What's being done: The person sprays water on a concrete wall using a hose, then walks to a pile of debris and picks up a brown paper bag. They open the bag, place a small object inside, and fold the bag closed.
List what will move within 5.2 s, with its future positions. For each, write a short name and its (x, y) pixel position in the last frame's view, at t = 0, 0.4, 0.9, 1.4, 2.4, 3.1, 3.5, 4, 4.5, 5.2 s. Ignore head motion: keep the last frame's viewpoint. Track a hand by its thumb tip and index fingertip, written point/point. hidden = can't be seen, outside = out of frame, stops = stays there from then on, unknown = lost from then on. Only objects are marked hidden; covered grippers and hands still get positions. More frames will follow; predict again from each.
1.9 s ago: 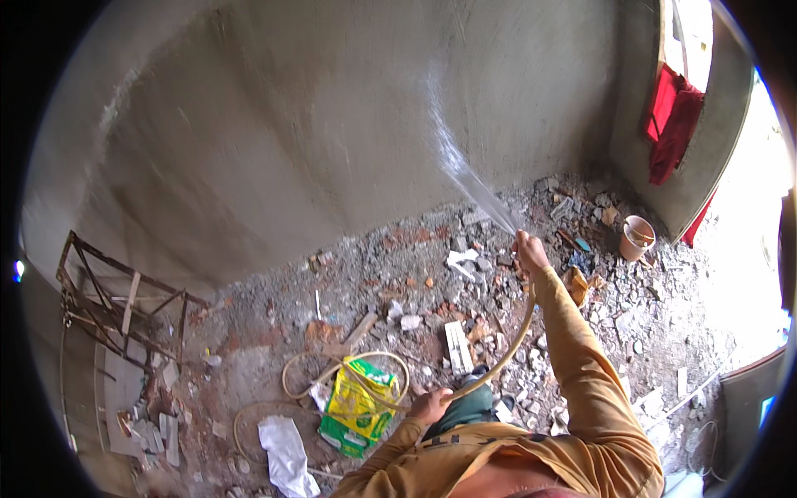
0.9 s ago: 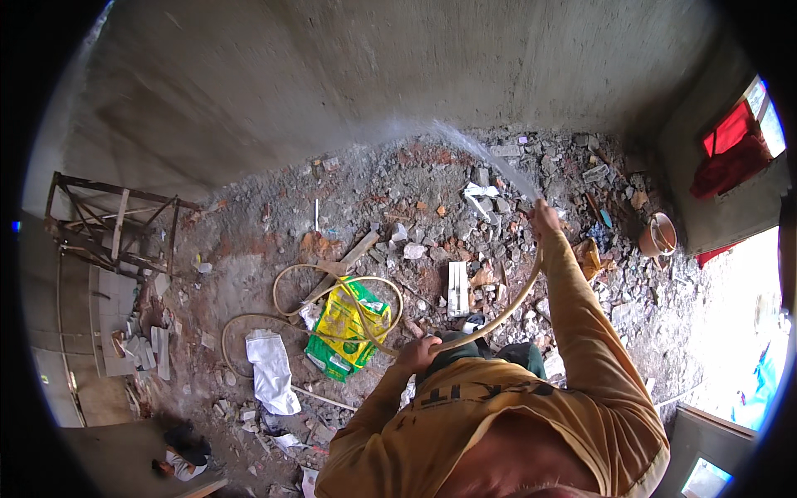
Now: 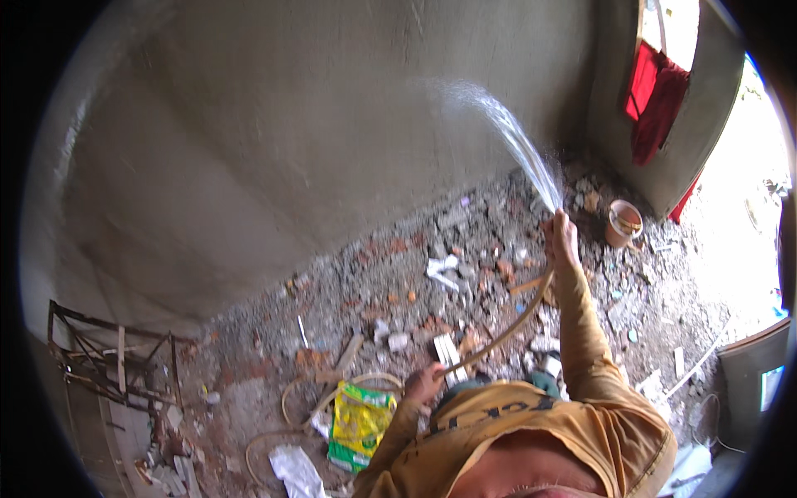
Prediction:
beige water hose: (517, 322) (560, 277) (605, 237) (627, 214) (610, 225) (593, 260) (587, 274) (583, 279) (560, 312) (573, 311)
left hand: (443, 377)/(442, 368) (483, 339)/(483, 329) (540, 295)/(534, 289) (560, 269)/(554, 265) (548, 282)/(541, 277) (540, 324)/(533, 321) (534, 328)/(528, 324) (530, 326)/(526, 319) (512, 365)/(507, 361) (523, 354)/(520, 346)
right hand: (561, 209)/(550, 228) (611, 157)/(598, 176) (646, 116)/(636, 133) (678, 124)/(668, 132) (659, 131)/(648, 140) (621, 162)/(609, 176) (627, 188)/(617, 198) (626, 204)/(618, 210) (588, 224)/(579, 235) (609, 223)/(599, 233)

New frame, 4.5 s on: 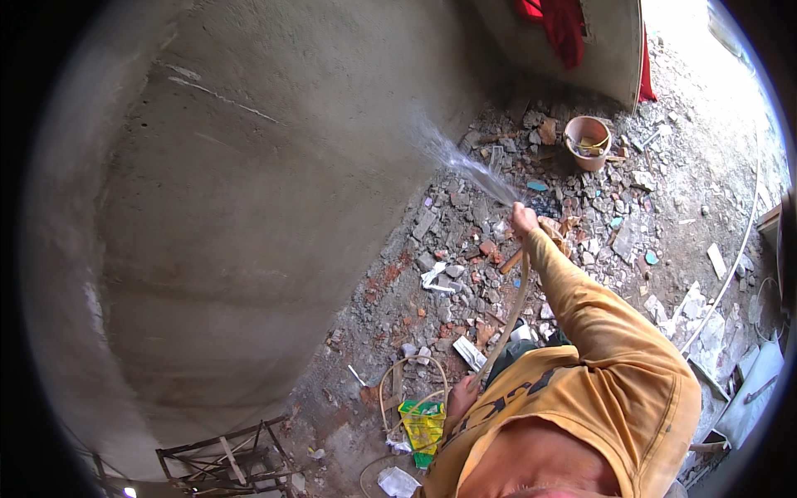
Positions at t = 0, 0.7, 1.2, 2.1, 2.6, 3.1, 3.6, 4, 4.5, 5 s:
beige water hose: (512, 319) (524, 315) (510, 310) (508, 271) (499, 271) (510, 278) (450, 333) (407, 375) (373, 399) (366, 409)
left hand: (479, 384)/(477, 379) (483, 373)/(482, 364) (487, 374)/(483, 368) (485, 338)/(482, 332) (483, 337)/(481, 333) (487, 336)/(483, 331) (474, 368)/(474, 364) (460, 394)/(450, 384) (443, 403)/(447, 402) (430, 413)/(432, 411)
right hand: (516, 203)/(511, 221) (540, 190)/(533, 207) (491, 172)/(488, 197) (477, 127)/(476, 160) (466, 122)/(465, 156) (506, 121)/(499, 152) (344, 245)/(360, 263) (281, 335)/(303, 344) (253, 392)/(274, 392) (246, 392)/(265, 392)

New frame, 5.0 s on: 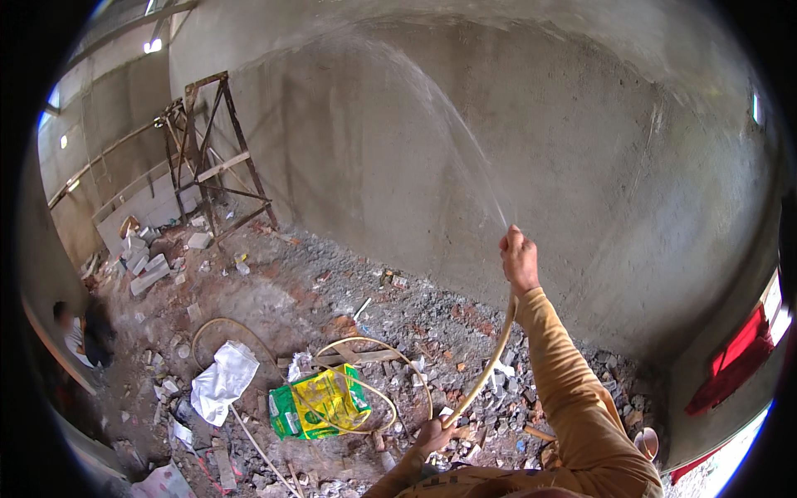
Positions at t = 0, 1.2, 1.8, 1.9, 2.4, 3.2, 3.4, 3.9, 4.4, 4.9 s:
beige water hose: (491, 365) (631, 437) (643, 439) (643, 438) (638, 439) (570, 454) (522, 457) (409, 416) (382, 387) (412, 392)
left hand: (456, 423)/(452, 424) (553, 450)/(550, 444) (571, 453)/(566, 448) (569, 454)/(565, 449) (564, 456)/(562, 451) (491, 489)/(488, 483) (453, 495)/(451, 489) (384, 472)/(382, 468) (377, 444)/(376, 447) (391, 445)/(388, 447)
right hand: (514, 227)/(505, 249) (726, 385)/(713, 389) (731, 386)/(719, 389) (729, 381)/(716, 386) (722, 386)/(710, 386) (662, 356)/(643, 368) (609, 347)/(589, 361) (427, 270)/(417, 289) (375, 218)/(374, 231) (439, 225)/(430, 245)

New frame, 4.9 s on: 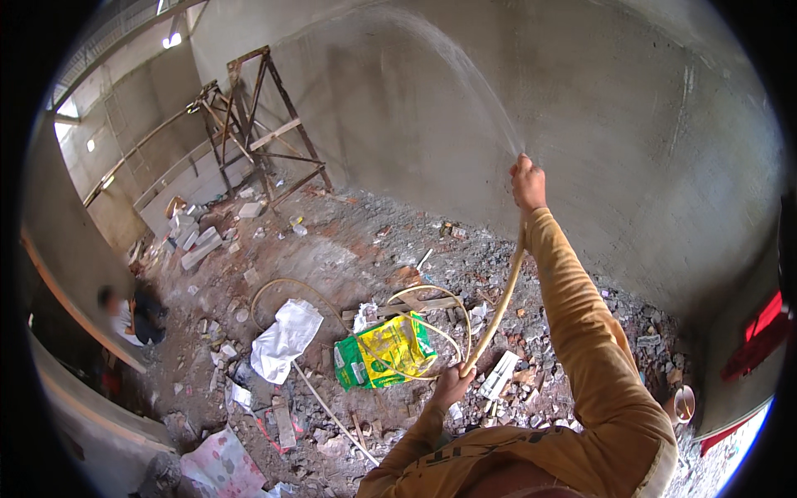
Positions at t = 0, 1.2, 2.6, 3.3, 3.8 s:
beige water hose: (502, 308) (567, 377) (608, 414) (629, 473) hidden
left hand: (474, 371)/(470, 374) (494, 408)/(490, 407) (573, 417)/(561, 413) (635, 464)/(632, 456) outside
right hand: (522, 155)/(514, 174) (668, 294)/(650, 302) outside unknown

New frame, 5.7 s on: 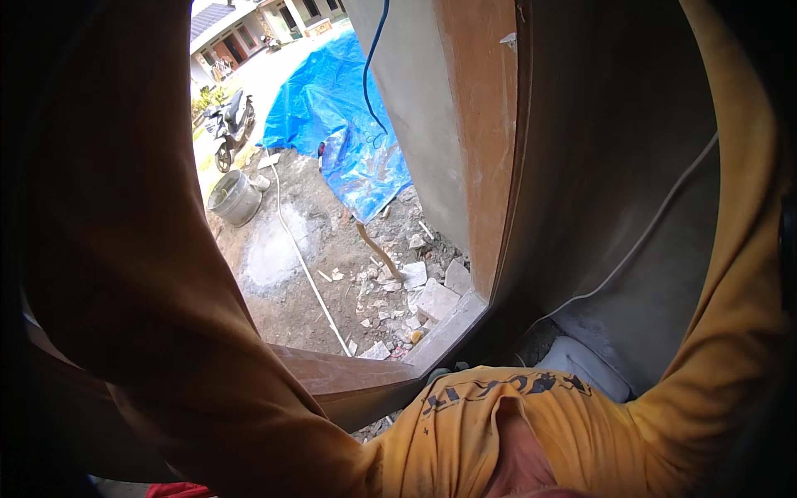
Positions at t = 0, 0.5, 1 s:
left hand: (284, 2)/(312, 12) (450, 476)/(310, 153) (510, 163)/(472, 150)

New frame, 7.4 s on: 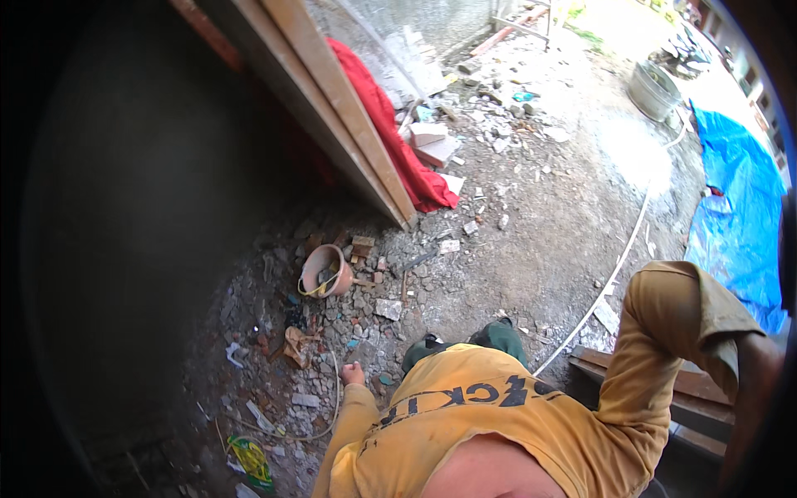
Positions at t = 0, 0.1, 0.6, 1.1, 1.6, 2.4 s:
left hand: (358, 359)/(355, 364) (371, 340)/(367, 345) unknown

